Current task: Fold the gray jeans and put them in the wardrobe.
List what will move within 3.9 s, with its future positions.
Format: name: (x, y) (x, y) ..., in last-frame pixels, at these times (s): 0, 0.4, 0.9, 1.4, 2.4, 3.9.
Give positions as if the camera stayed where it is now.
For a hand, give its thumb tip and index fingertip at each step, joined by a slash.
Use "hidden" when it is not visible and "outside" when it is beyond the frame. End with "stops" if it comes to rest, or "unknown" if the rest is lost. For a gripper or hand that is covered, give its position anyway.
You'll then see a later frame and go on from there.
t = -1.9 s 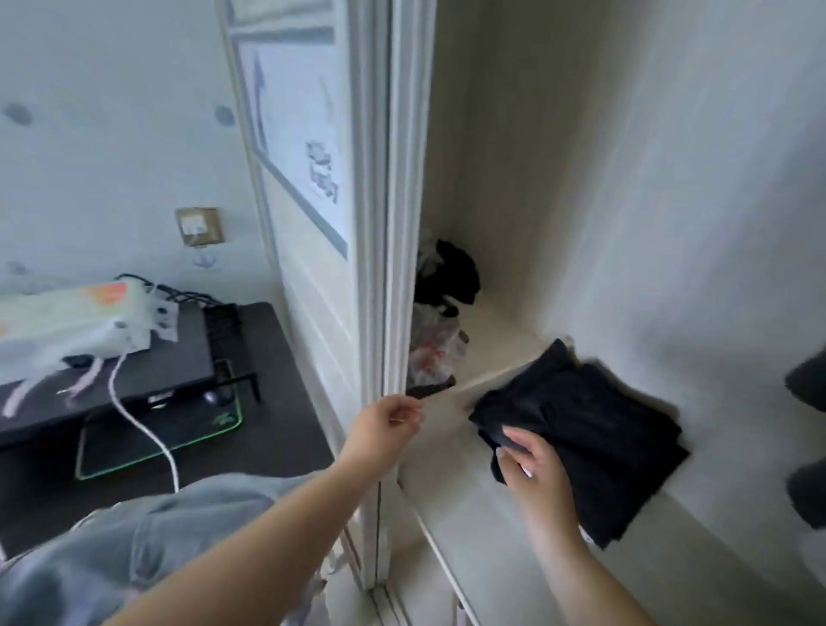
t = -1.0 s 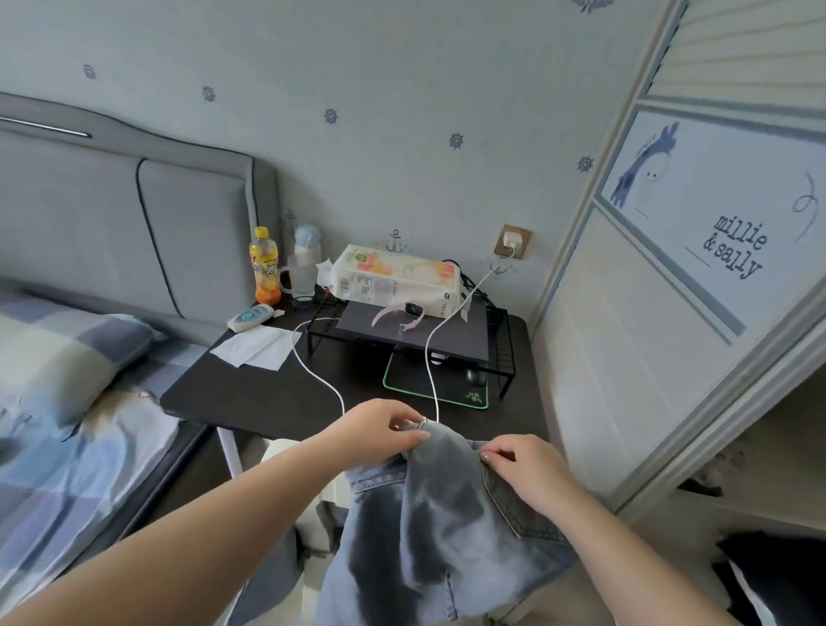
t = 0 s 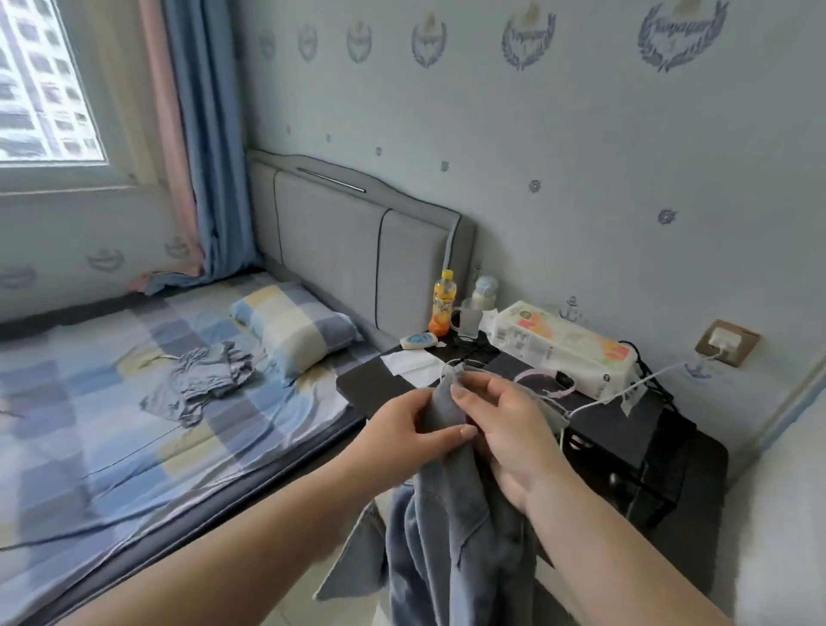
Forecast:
gray jeans: (454, 529) (347, 478) (76, 378) outside outside outside
left hand: (475, 428)/(464, 412) (282, 375)/(293, 358) (41, 278)/outside outside outside outside
right hand: (449, 387)/(445, 374) (318, 395)/(329, 336) (70, 251)/(62, 251) outside outside outside

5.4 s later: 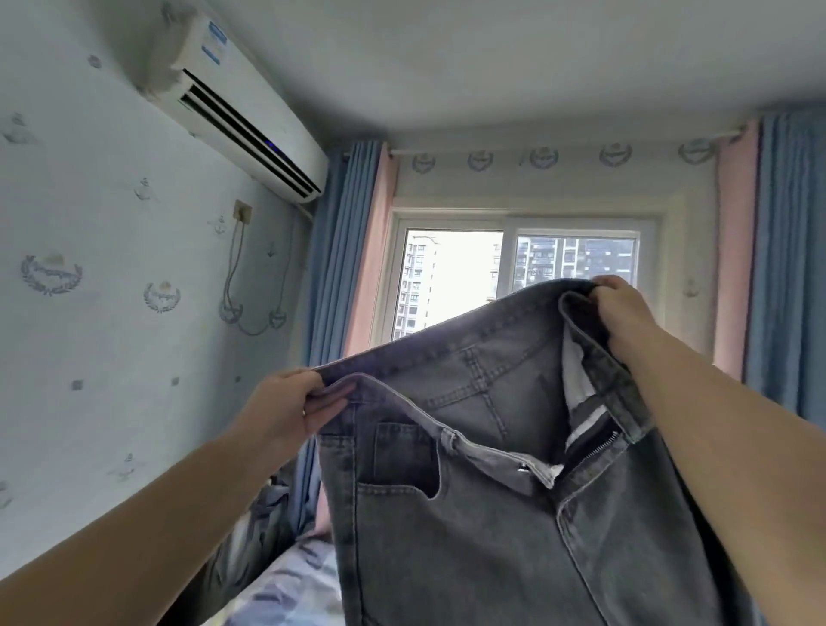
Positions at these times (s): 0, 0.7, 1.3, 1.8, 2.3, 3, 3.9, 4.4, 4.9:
gray jeans: (516, 497) outside outside outside outside outside outside outside outside
left hand: (322, 389)/(334, 379) outside outside outside outside outside outside outside outside
right hand: (592, 295)/(578, 278) (319, 590)/(308, 583) outside outside outside outside outside outside outside

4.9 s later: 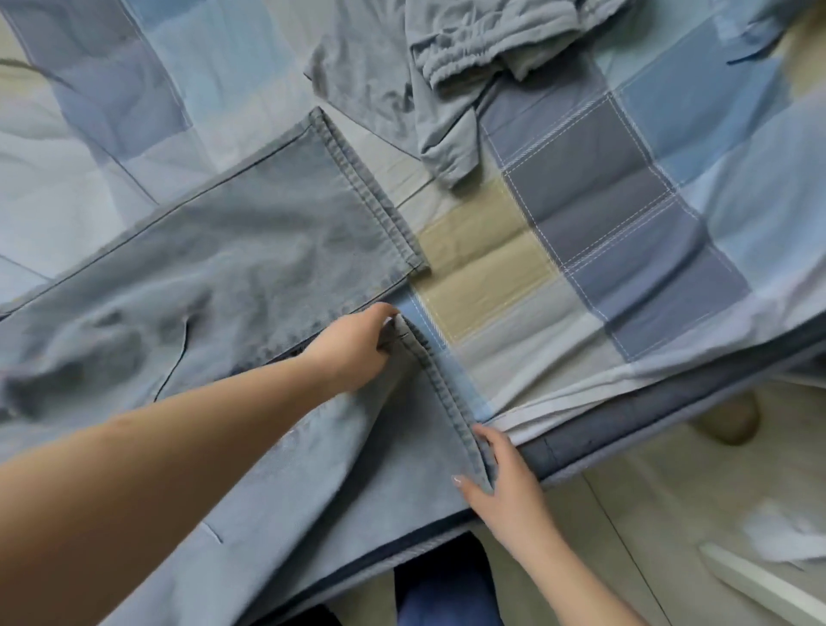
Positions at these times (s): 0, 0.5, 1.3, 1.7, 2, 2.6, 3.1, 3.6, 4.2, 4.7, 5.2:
gray jeans: (219, 361) (273, 416) (167, 432) (167, 432) (136, 472) (54, 467) (106, 392) (133, 386) (125, 390) (107, 396) (98, 381)
left hand: (382, 350)/(392, 309) (417, 273)/(426, 263) (125, 613)/(126, 593) outside outside outside outside outside outside outside outside
right hand: (454, 475)/(464, 431) (550, 396)/(565, 408) (238, 615)/(241, 609) outside outside outside outside outside outside/(6, 359) outside/(14, 358) outside

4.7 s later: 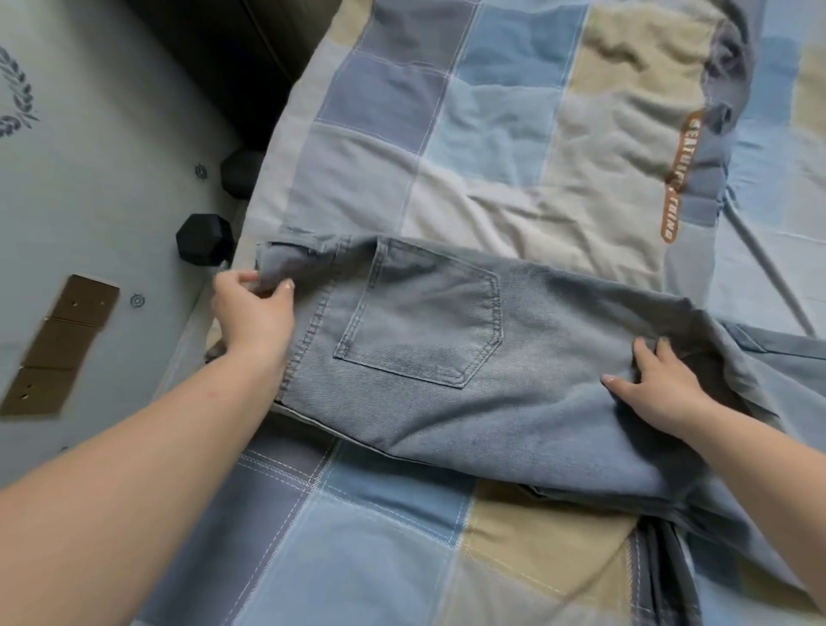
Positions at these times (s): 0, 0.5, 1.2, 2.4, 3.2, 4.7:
gray jeans: (549, 381) (570, 369) (570, 369) (787, 366) outside (719, 432)
left hand: (282, 276)/(255, 271) (497, 336)/(513, 315) outside outside outside (693, 179)/(640, 96)
right hand: (598, 372)/(637, 335) (620, 401)/(639, 358) outside outside outside (621, 564)/(591, 474)

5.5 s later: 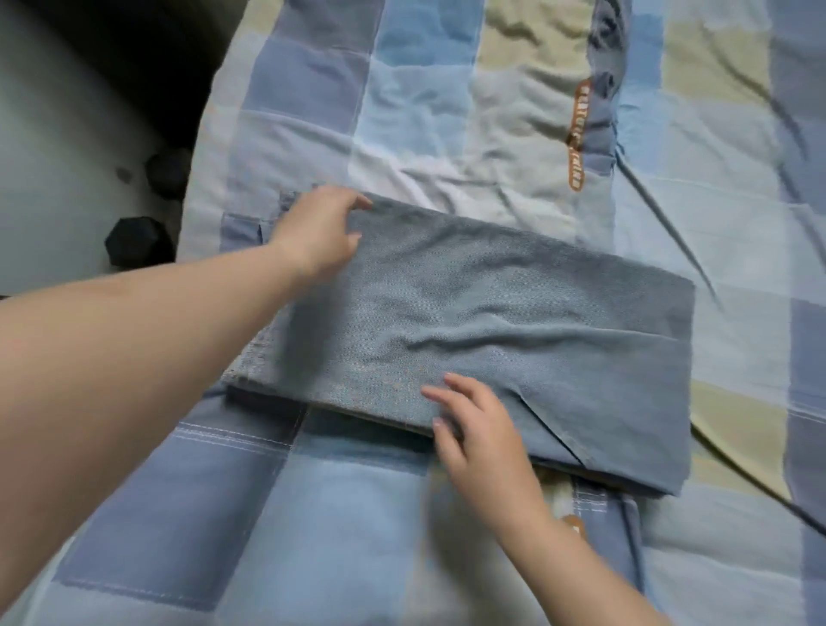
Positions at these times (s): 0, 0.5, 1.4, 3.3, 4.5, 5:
gray jeans: (465, 329) (503, 357) (583, 387) (314, 275) (330, 287) (338, 291)
left hand: (357, 234)/(364, 200) (607, 259)/(619, 246) (708, 241)/(691, 239) (319, 417)/(346, 404) (428, 391)/(435, 414) (460, 464)/(450, 488)
right hand: (436, 423)/(422, 392) (672, 472)/(638, 482) (665, 485)/(664, 506) (217, 343)/(236, 309) (462, 225)/(467, 223) (459, 217)/(469, 208)

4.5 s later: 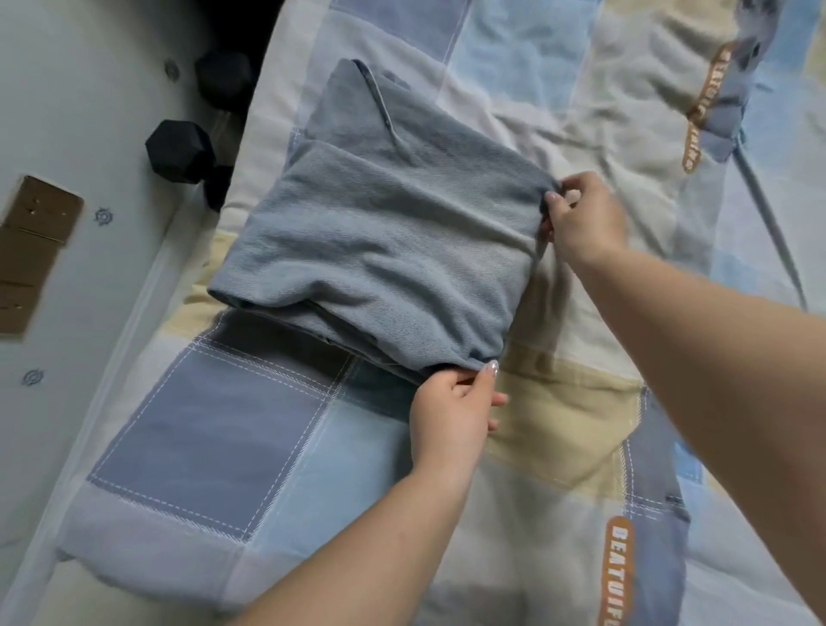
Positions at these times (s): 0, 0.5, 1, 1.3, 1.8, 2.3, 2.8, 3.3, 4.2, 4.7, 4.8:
gray jeans: (394, 232) (396, 239) (395, 247) (405, 245) (406, 265) (566, 401) hidden hidden hidden hidden hidden
left hand: (486, 363)/(492, 388) (519, 446)/(503, 468) (369, 239)/(343, 179) (326, 202)/(299, 198) (351, 237)/(341, 240) (461, 376)/(435, 345) unknown
right hand: (550, 189)/(553, 188) (551, 179)/(561, 171) (473, 217)/(509, 173) (500, 267)/(526, 259) (482, 307)/(501, 298) (729, 431)/(740, 387) unknown

